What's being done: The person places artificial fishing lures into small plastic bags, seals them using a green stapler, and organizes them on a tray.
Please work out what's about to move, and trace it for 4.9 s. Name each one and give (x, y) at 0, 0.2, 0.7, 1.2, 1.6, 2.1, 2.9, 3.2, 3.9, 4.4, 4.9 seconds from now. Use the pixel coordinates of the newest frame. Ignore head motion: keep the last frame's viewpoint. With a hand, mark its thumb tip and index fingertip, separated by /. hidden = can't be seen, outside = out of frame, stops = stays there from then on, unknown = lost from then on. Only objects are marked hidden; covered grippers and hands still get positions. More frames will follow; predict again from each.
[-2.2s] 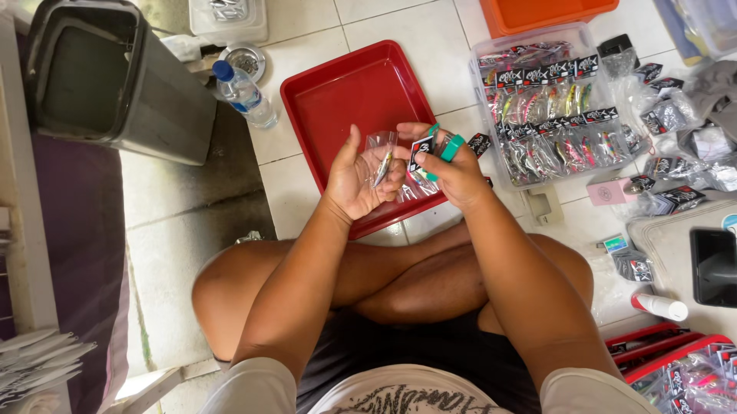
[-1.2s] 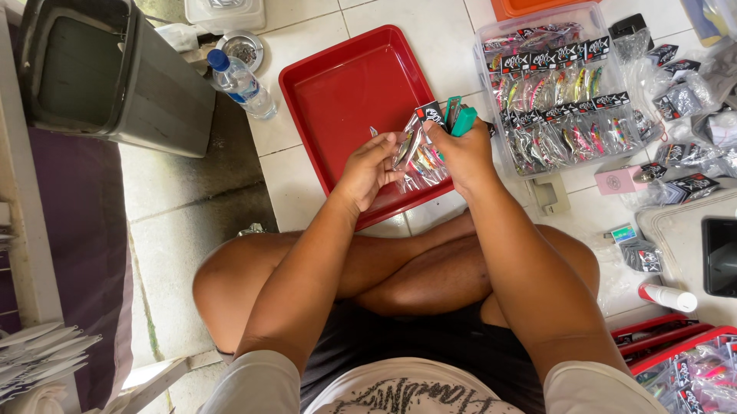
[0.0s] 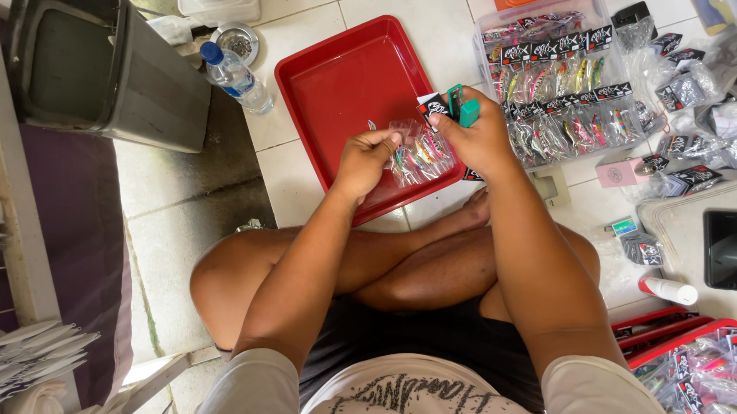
green stapler: (464, 107) (452, 120) (460, 102) (459, 105) (456, 112) (455, 112) (464, 104) (458, 108) (465, 105) (463, 107) (451, 114)
clear bag with yellowish lure: (402, 140) (403, 141) (409, 130) (398, 123) (402, 129) (402, 123) (405, 130) (407, 145) (406, 135) (402, 136) (408, 144)
black printed header card: (434, 107) (421, 122) (433, 106) (431, 109) (433, 115) (430, 112) (444, 117) (437, 124) (435, 110) (433, 109) (423, 118)
left hand: (403, 134)/(405, 131) (402, 136)/(399, 133) (411, 156)/(403, 142) (388, 141)/(387, 132) (405, 144)/(407, 138) (406, 151)/(398, 130) (405, 146)/(402, 139) (414, 156)/(410, 142) (412, 149)/(405, 129) (408, 149)/(401, 136) (409, 142)/(410, 135)
right hand: (432, 119)/(443, 104) (419, 135)/(428, 120) (430, 116)/(442, 106) (427, 120)/(439, 106) (428, 126)/(436, 113) (429, 118)/(438, 113) (439, 124)/(448, 114) (434, 139)/(445, 121) (428, 123)/(442, 107) (431, 118)/(444, 107) (421, 132)/(432, 109)

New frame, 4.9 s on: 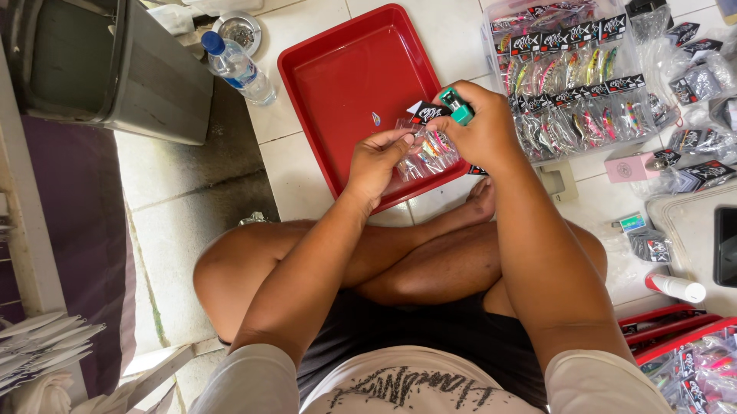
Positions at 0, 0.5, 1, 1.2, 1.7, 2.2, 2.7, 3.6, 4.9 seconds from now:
green stapler: (456, 107) (437, 117) (434, 117) (434, 117) (435, 117) (435, 117) (442, 112) (433, 113) (414, 161)
clear bag with yellowish lure: (412, 138) (414, 148) (391, 141) (392, 140) (393, 140) (392, 140) (396, 141) (390, 141) (396, 148)
black printed header card: (427, 112) (414, 126) (385, 110) (386, 109) (388, 109) (387, 108) (396, 115) (394, 118) (400, 155)
left hand: (413, 136)/(414, 129) (422, 133)/(416, 127) (378, 111)/(381, 110) (381, 110)/(381, 109) (383, 111)/(383, 110) (383, 111)/(385, 111) (392, 116)/(392, 116) (388, 125)/(388, 123) (393, 167)/(394, 162)
right hand: (425, 125)/(437, 102) (417, 131)/(423, 116) (400, 133)/(414, 119) (398, 135)/(411, 119) (401, 134)/(413, 122) (399, 134)/(413, 122) (405, 126)/(422, 118) (408, 132)/(421, 115) (413, 174)/(407, 154)

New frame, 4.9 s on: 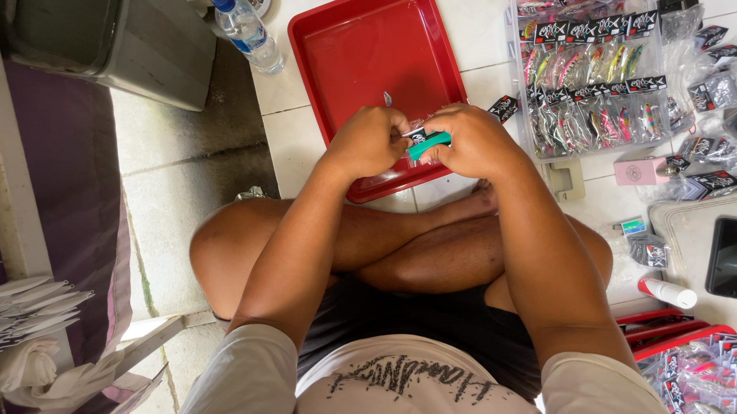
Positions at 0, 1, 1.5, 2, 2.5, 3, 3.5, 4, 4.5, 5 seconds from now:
green stapler: (428, 145) (441, 113) (626, 20) (609, 3) (493, 155) (525, 113) (528, 158) (576, 173) (568, 178) (549, 94)
clear bag with yellowish lure: (412, 129) (397, 116) (579, 14) (575, 21) hidden hidden hidden hidden hidden hidden
black printed header card: (416, 137) (389, 88) outside outside hidden hidden hidden hidden hidden hidden
clear bag with red-headed lure: hidden hidden (424, 137) (424, 137) (421, 150) (424, 140) (394, 143) (439, 151) (430, 169) (428, 145)
black printed header card: hidden hidden (504, 147) (504, 147) (490, 153) (511, 117) (513, 184) (547, 227) (522, 241) (499, 130)
left hand: (407, 149)/(408, 144) (400, 102)/(395, 98) (382, 82)/(391, 78) (393, 95)/(398, 89) (410, 155)/(418, 156) (410, 140)/(418, 138) (378, 144)/(381, 143) (423, 123)/(431, 126) (424, 148)/(425, 144) (424, 124)/(431, 119)
right hand: (425, 159)/(421, 137) (404, 135)/(417, 111) (586, 20)/(603, 12) (584, 9)/(608, 2) (501, 171)/(502, 144) (511, 135)/(522, 113) (500, 170)/(528, 162) (519, 177)/(559, 176) (507, 179)/(547, 170) (493, 100)/(522, 91)

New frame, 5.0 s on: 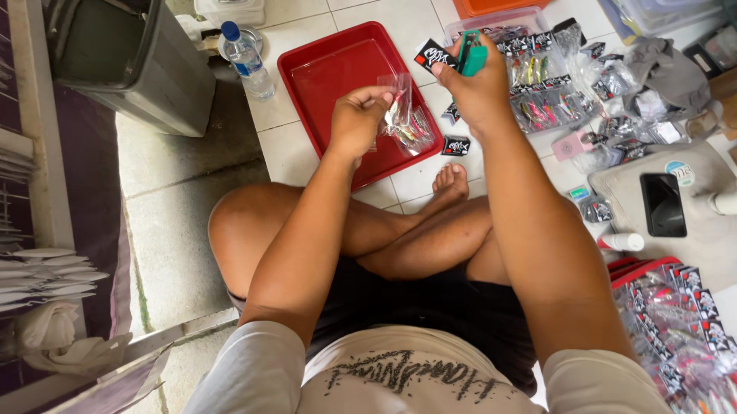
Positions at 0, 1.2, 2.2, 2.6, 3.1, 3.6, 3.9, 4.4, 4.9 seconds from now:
green stapler: (471, 54) (460, 49) (436, 72) (461, 66) (442, 77) (427, 83) stops
clear bag with red-headed lure: (394, 101) (406, 68) (403, 87) (399, 77) (406, 89) (395, 87) stops
black printed header card: (435, 56) (428, 20) (411, 46) (431, 38) (411, 56) (394, 49) (388, 41) stops
left hand: (390, 95)/(395, 92) (403, 97)/(404, 90) (415, 101)/(413, 95) (407, 89)/(405, 81) (414, 97)/(408, 91) (391, 76)/(390, 77) (386, 67)/(385, 71) stops
right hand: (435, 66)/(453, 55) (426, 53)/(445, 44) (406, 77)/(422, 69) (437, 63)/(448, 60) (413, 76)/(426, 73) (397, 90)/(412, 78) (406, 83)/(415, 77) stops

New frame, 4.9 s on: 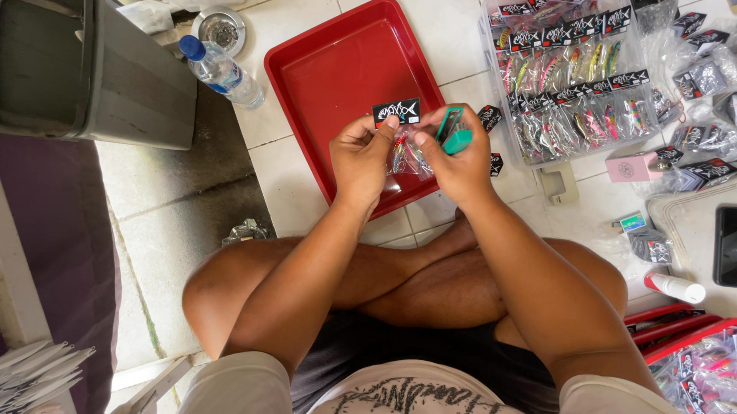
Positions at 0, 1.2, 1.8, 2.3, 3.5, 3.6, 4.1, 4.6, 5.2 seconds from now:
green stapler: (454, 131) (422, 169) (422, 172) (418, 171) (433, 145) (435, 149) (430, 166) (453, 158) (382, 138)
clear bag with red-headed lure: (402, 146) (403, 152) hidden hidden (418, 194) (418, 202) (422, 224) (377, 196) (346, 187)
black printed header card: (396, 113) (409, 160) (411, 165) (407, 163) (406, 175) (404, 181) (397, 206) (330, 165) (299, 164)
left hand: (397, 119)/(395, 121) (395, 165)/(398, 162) (397, 170)/(396, 174) (398, 171)/(398, 172) (405, 177)/(394, 176) (404, 182)/(394, 181) (402, 206)/(402, 202) (341, 180)/(335, 171) (316, 171)/(304, 167)
right hand: (419, 132)/(433, 121) (415, 191)/(418, 156) (415, 195)/(417, 164) (413, 194)/(413, 162) (452, 142)/(442, 137) (455, 151)/(442, 143) (459, 166)/(430, 162) (589, 164)/(562, 145) (650, 241)/(630, 223)

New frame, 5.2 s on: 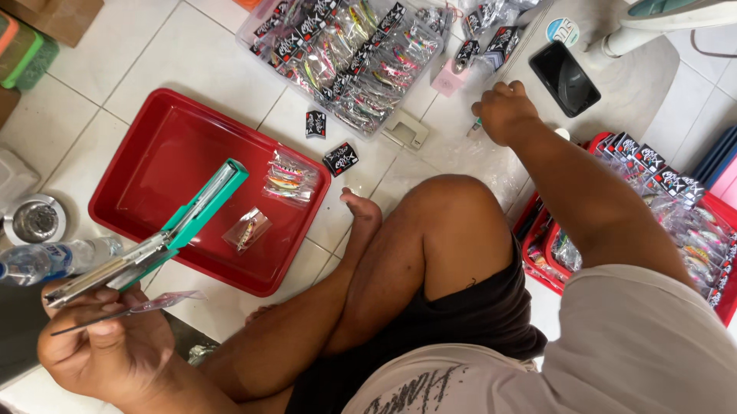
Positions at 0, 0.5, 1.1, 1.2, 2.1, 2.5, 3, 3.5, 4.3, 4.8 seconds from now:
green stapler: (170, 236) (173, 230) (188, 229) (191, 228) (246, 363) (218, 413) (260, 364) (241, 391) (237, 244) (262, 262)
clear bag with red-headed lure: (167, 300) (168, 293) (178, 291) (180, 288) (180, 393) outside (204, 384) (212, 374) (217, 316) (218, 283)
black printed header card: (92, 322) (97, 307) (118, 301) (121, 299) (147, 375) (123, 408) (175, 357) (180, 346) (225, 292) (225, 271)
small green staple box: (478, 123) (462, 112) (447, 120) (446, 122) (430, 158) (430, 158) (430, 158) (430, 158) (430, 158) hidden
strip of metal staples: hidden hidden hidden hidden (385, 140) outside (132, 388) (161, 358) hidden hidden
left hand: (108, 319)/(110, 316) (113, 305)/(110, 305) (126, 303)/(123, 298) (131, 301)/(127, 295) (135, 370)/(156, 354) outside/(145, 392) (166, 367)/(189, 352) (172, 353)/(188, 341) (216, 296)/(219, 299) (215, 275)/(215, 280)
right hand: (503, 121)/(483, 116) (470, 118)/(474, 105) (443, 124)/(449, 122) (446, 123)/(446, 119) (371, 151)/(398, 122) outside/(88, 411) (111, 384)/(111, 374) (98, 394)/(87, 391) (235, 241)/(217, 223) (265, 291)/(246, 251)

